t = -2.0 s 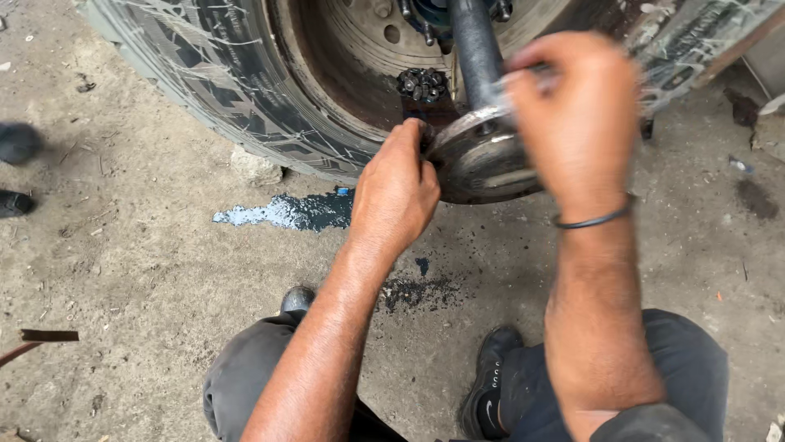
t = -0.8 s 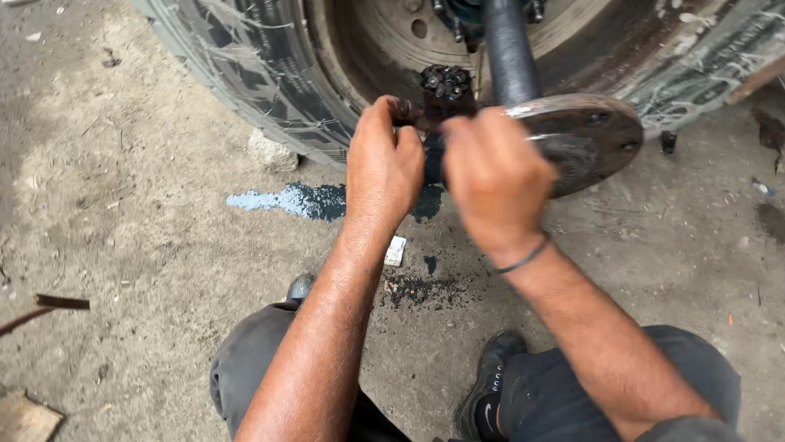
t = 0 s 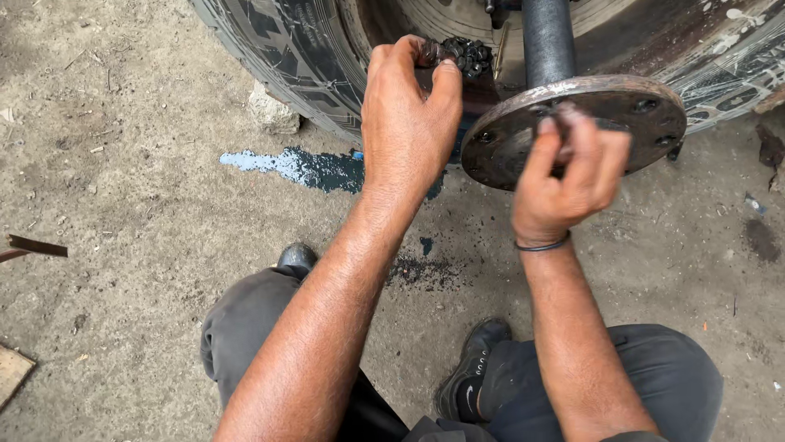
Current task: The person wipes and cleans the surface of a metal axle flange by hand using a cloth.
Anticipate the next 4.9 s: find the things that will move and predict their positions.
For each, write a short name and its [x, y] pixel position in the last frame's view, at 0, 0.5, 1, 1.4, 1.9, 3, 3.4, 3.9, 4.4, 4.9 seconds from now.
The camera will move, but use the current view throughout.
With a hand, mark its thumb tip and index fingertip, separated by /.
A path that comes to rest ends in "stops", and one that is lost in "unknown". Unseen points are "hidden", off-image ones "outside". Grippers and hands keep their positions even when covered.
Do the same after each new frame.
flat metal ring scraper: [558, 133] [519, 172] [490, 200] [472, 218] [491, 208] [565, 207] [596, 201] [663, 155] [627, 178] [588, 194]
left hand: [443, 65]/[424, 55] [451, 66]/[425, 55] [459, 79]/[434, 67] [477, 101]/[451, 89] [485, 110]/[473, 111] [523, 116]/[479, 130] [518, 112]/[482, 128] [516, 114]/[478, 132] [516, 113]/[481, 126] [515, 116]/[486, 124]
right hand: [523, 125]/[535, 118] [483, 141]/[491, 137] [484, 158]/[491, 154] [472, 206]/[485, 196] [500, 203]/[495, 201] [584, 195]/[589, 194] [604, 182]/[617, 182] [659, 146]/[680, 147] [624, 171]/[640, 168] [586, 186]/[599, 183]

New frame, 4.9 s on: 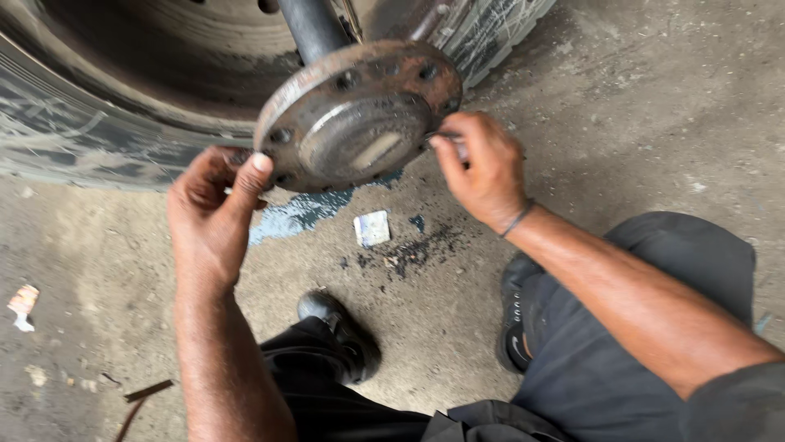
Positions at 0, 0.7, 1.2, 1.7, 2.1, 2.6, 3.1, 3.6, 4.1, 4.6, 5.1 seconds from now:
flat metal ring scraper: [449, 139] [483, 87] [475, 80] [465, 47] [381, 45] [459, 54] [438, 36] [395, 53] [451, 48] [372, 68] [339, 148]
left hand: [265, 158]/[259, 176] [269, 163]/[267, 168] [274, 168]/[271, 173] [286, 175]/[278, 180] [281, 176]/[274, 183] [308, 133]/[260, 124] [291, 187]/[265, 166] [288, 191]/[262, 170] [291, 160]/[225, 98] [239, 149]/[247, 152] [251, 159]/[261, 158]
right hand: [442, 132]/[451, 121] [475, 69]/[473, 65] [467, 60]/[467, 57] [443, 22]/[448, 13] [363, 26]/[360, 19] [431, 32]/[438, 23] [403, 33]/[413, 23] [358, 60]/[371, 58] [413, 34]/[422, 26] [337, 22]/[337, 13] [324, 110]/[328, 105]

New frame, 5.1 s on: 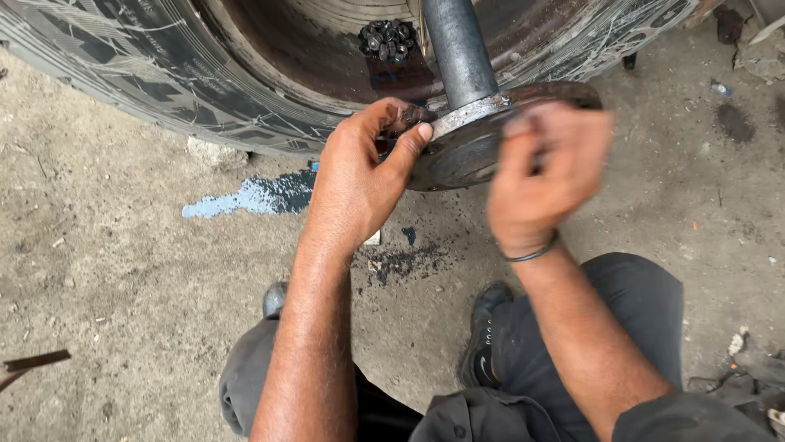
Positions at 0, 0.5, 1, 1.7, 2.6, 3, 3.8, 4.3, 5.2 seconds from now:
flat metal ring scraper: [535, 145] [567, 135] [535, 130] [558, 122] [580, 124] [573, 128] [530, 124] [481, 148] [485, 151]
left hand: [426, 128]/[415, 128] [428, 125]/[420, 125] [426, 129]/[418, 142] [422, 128]/[417, 131] [423, 127]/[414, 134] [421, 127]/[412, 138] [420, 123]/[413, 128] [403, 105]/[389, 112] [351, 78]/[343, 91]
right hand: [540, 107]/[544, 104] [558, 116]/[577, 116] [550, 109]/[566, 107] [565, 106]/[580, 101] [579, 105]/[594, 108] [570, 98]/[586, 98] [525, 96]/[544, 96] [450, 135]/[466, 135] [452, 124]/[464, 128]

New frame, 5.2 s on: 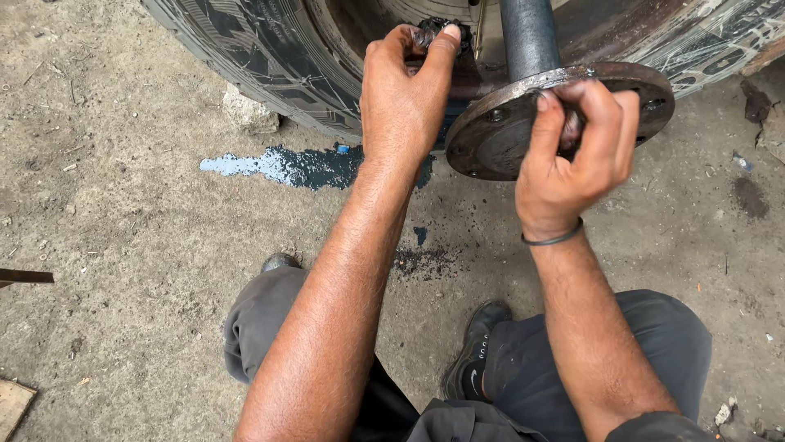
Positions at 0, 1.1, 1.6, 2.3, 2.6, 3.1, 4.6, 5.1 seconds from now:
flat metal ring scraper: [562, 120] [463, 177] [453, 173] [454, 193] [458, 188] [492, 154] [519, 139] [465, 190]
left hand: [452, 30]/[430, 50] [452, 33]/[438, 55] [477, 58]/[448, 67] [477, 59]/[444, 68] [478, 64]/[440, 65] [478, 59]/[448, 84] [525, 152]/[518, 137] [467, 200]/[469, 187]
right hand: [535, 91]/[549, 94] [481, 171]/[471, 167] [469, 157]/[448, 165] [475, 170]/[453, 175] [479, 164]/[453, 173] [495, 145]/[477, 152] [500, 146]/[481, 141] [466, 182]/[448, 184]

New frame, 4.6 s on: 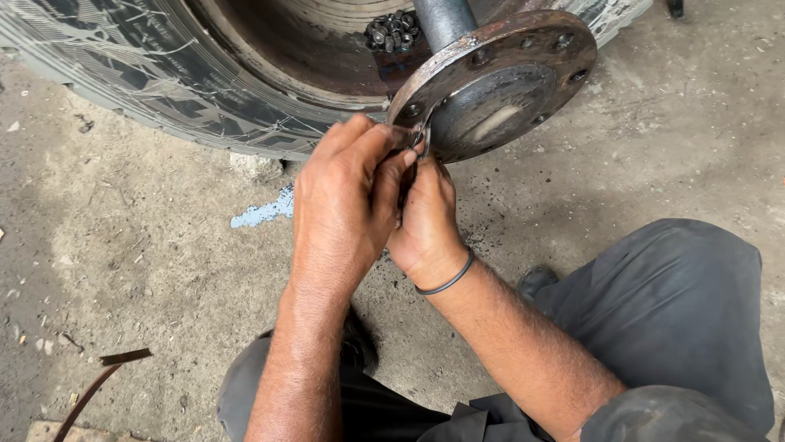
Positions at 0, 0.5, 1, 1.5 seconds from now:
flat metal ring scraper: [421, 138] [415, 191] [469, 165] [579, 104]
left hand: [409, 160]/[397, 146] [409, 207]/[407, 193] [451, 199]/[439, 190] [384, 145]/[362, 162]
right hand: [421, 143]/[398, 146] [423, 179]/[405, 187] [497, 168]/[484, 163] [572, 93]/[586, 84]

